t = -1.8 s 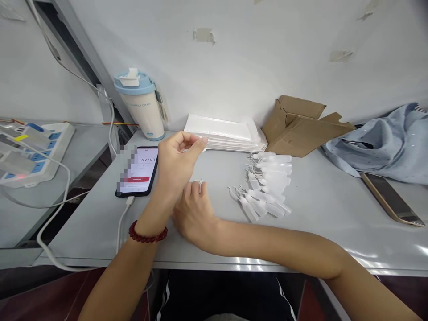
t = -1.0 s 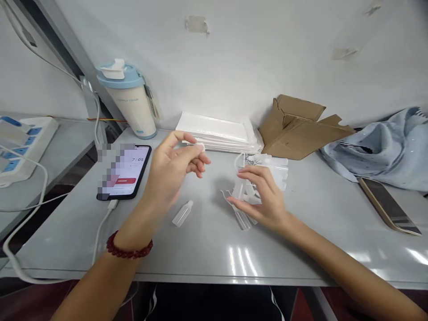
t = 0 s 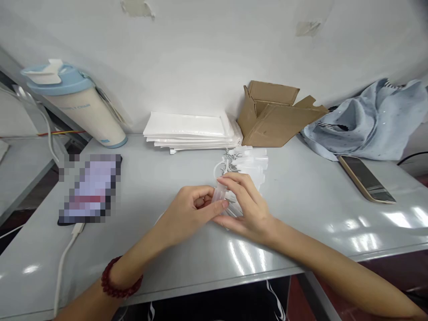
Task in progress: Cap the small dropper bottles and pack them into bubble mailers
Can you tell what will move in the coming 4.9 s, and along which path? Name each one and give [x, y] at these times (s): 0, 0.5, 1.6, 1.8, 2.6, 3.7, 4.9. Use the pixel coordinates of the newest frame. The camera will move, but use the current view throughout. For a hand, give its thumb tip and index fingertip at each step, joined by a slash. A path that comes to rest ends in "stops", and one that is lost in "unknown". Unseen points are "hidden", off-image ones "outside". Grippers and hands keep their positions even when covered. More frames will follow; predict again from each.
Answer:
white needle-tip cap: hidden hidden hidden hidden hidden [194, 196] [207, 204]
left hand: [228, 203]/[214, 217] [226, 200]/[207, 214] [229, 209]/[227, 214] [223, 203]/[219, 208] [177, 203]/[160, 214] [209, 199]/[212, 182] [211, 211]/[212, 215]
right hand: [212, 217]/[216, 184] [214, 212]/[218, 180] [223, 201]/[219, 184] [221, 195]/[215, 191] [220, 205]/[217, 201] [219, 193]/[213, 191] [220, 206]/[208, 201]

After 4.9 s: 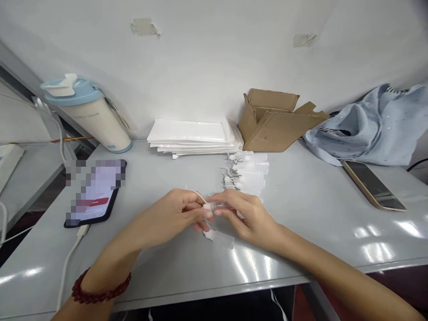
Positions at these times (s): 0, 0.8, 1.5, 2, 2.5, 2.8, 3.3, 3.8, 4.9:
small clear dropper bottle: [217, 207] [222, 202] [223, 197] [225, 197] [226, 196] [230, 194] [228, 198] stops
white needle-tip cap: [207, 207] [215, 202] [214, 196] [212, 194] [217, 196] [216, 197] [219, 200] [216, 202] hidden
left hand: [210, 214]/[212, 218] [218, 201]/[213, 212] [219, 200]/[220, 193] [214, 189]/[203, 214] [220, 199]/[218, 209] [216, 190]/[214, 216] [221, 207]/[216, 211] [220, 207]/[212, 216] [171, 165]/[179, 159]
right hand: [219, 209]/[208, 204] [222, 200]/[225, 197] [223, 192]/[224, 194] [219, 201]/[220, 193] [225, 188]/[225, 197] [231, 196]/[228, 189] [234, 189]/[231, 197] [233, 193]/[226, 197] [224, 198]/[222, 201]

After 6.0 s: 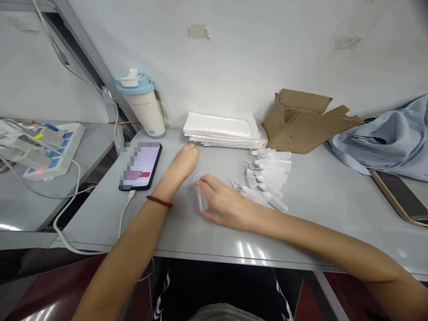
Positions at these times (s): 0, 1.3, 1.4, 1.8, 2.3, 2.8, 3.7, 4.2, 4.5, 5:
small clear dropper bottle: [201, 198] [256, 181] [256, 182] [253, 183] [246, 184] [246, 184] [257, 186] stops
white needle-tip cap: hidden [257, 164] [263, 163] [256, 164] [255, 168] [254, 169] [263, 170] [263, 174] [260, 176] [264, 174]
left hand: [202, 156]/[201, 152] [242, 175]/[238, 178] [243, 173]/[242, 177] [244, 174]/[241, 176] [246, 173]/[240, 177] [244, 171]/[241, 184] [243, 178]/[249, 187] [247, 177]/[239, 197] [249, 181]/[244, 199] [250, 182]/[249, 193]
right hand: [203, 208]/[194, 190] [258, 190]/[248, 174] [259, 191]/[249, 173] [255, 195]/[250, 174] [254, 199]/[245, 180] [256, 199]/[242, 188] [264, 196]/[258, 185] [264, 190]/[258, 181] [265, 189]/[259, 181] [267, 183]/[258, 180]

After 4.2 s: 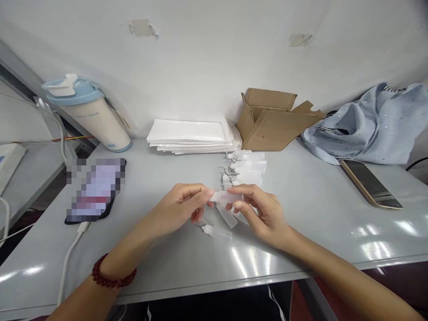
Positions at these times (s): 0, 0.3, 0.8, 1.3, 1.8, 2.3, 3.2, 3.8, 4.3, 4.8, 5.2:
small clear dropper bottle: [228, 197] [228, 198] [228, 195] [225, 199] [227, 199] [227, 194] [232, 207] [241, 194] [237, 201] stops
white needle-tip cap: [215, 196] [215, 198] [216, 198] [212, 200] [217, 201] [217, 195] [221, 203] [232, 191] [230, 198] stops
left hand: [214, 190]/[210, 214] [217, 194]/[216, 216] [218, 196]/[221, 207] [217, 191]/[214, 219] [220, 199]/[220, 213] [219, 195]/[220, 210] [225, 204]/[228, 203] [208, 183]/[209, 183] [216, 194]/[217, 206] [219, 195]/[218, 208] [218, 198]/[218, 211]
right hand: [235, 203]/[227, 193] [236, 201]/[229, 193] [237, 195]/[228, 192] [233, 202]/[227, 195] [234, 194]/[228, 199] [235, 190]/[229, 191] [225, 214]/[218, 195] [233, 195]/[227, 190] [230, 201]/[223, 198] [230, 206]/[223, 200] [230, 206]/[223, 202]

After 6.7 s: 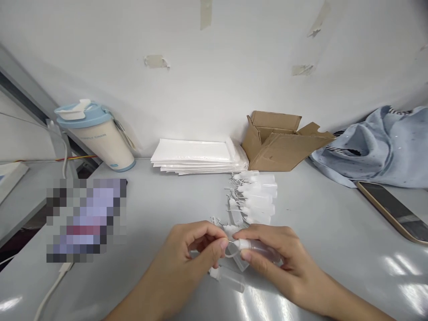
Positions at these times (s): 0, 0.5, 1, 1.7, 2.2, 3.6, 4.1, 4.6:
small clear dropper bottle: [255, 249] [253, 246] [250, 248] [192, 192] [193, 183] stops
small clear dropper bottle: hidden hidden hidden hidden hidden hidden [236, 231] [249, 231]
white needle-tip cap: hidden hidden hidden hidden hidden hidden [225, 228] [235, 228]
white needle-tip cap: [243, 244] [240, 243] [237, 243] [185, 192] [187, 184] stops
left hand: [228, 240]/[229, 256] [228, 238]/[231, 252] [227, 238]/[228, 254] [179, 193]/[179, 200] [174, 200]/[177, 195] [206, 226]/[206, 237] [210, 216]/[208, 218] [215, 224]/[220, 218]
right hand: [244, 254]/[230, 245] [241, 251]/[228, 241] [240, 254]/[226, 240] [238, 245]/[228, 234] [235, 240]/[228, 233] [234, 239]/[228, 230] [237, 239]/[226, 229] [243, 227]/[237, 230]

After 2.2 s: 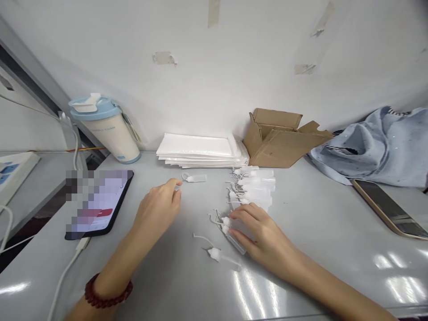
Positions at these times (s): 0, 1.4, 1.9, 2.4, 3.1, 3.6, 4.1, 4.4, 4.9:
small clear dropper bottle: hidden hidden [236, 219] [247, 218] [247, 219] [247, 221] [243, 222] stops
white needle-tip cap: hidden hidden [226, 216] [235, 215] [235, 219] stops
left hand: [179, 190]/[181, 186] [208, 214]/[208, 224] [212, 204]/[211, 206] [217, 211]/[222, 207] [222, 214]/[224, 210] [222, 215]/[225, 212] [222, 215]/[223, 216] [222, 218]/[223, 217] [221, 219]/[224, 218]
right hand: [234, 228]/[229, 221] [233, 227]/[228, 218] [236, 226]/[227, 217] [242, 215]/[236, 217] [240, 214]/[236, 220] [241, 215]/[236, 222] [239, 218]/[235, 225] stops

